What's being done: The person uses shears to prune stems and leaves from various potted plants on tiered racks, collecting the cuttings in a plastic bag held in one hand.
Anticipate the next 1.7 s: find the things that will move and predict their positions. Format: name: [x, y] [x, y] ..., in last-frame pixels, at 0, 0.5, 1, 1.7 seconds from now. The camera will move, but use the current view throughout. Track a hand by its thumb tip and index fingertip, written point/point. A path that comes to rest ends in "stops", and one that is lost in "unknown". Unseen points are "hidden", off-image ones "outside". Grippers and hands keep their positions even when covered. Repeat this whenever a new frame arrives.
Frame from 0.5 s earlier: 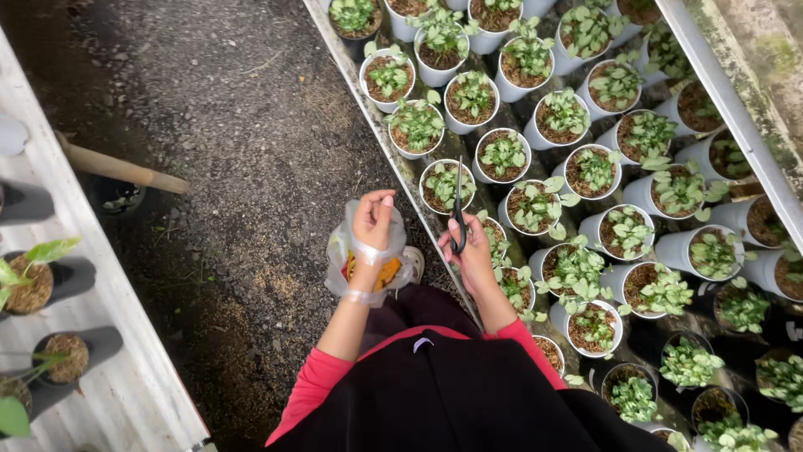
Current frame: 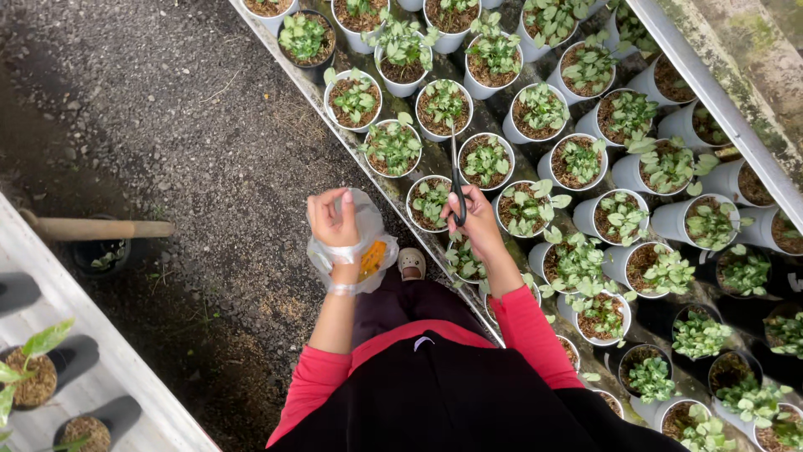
black-handled pruning shears: [457, 183] [434, 155] [434, 123] [428, 136]
translucent plastic bag with orange print: [355, 249] [309, 207] [304, 183] [339, 192]
left hand: [347, 192]/[345, 190] [358, 178]/[349, 175] [346, 133]/[340, 125] [382, 146]/[383, 140]
right hand: [450, 194]/[451, 194] [417, 161]/[427, 150] [425, 140]/[441, 135] [419, 154]/[416, 141]

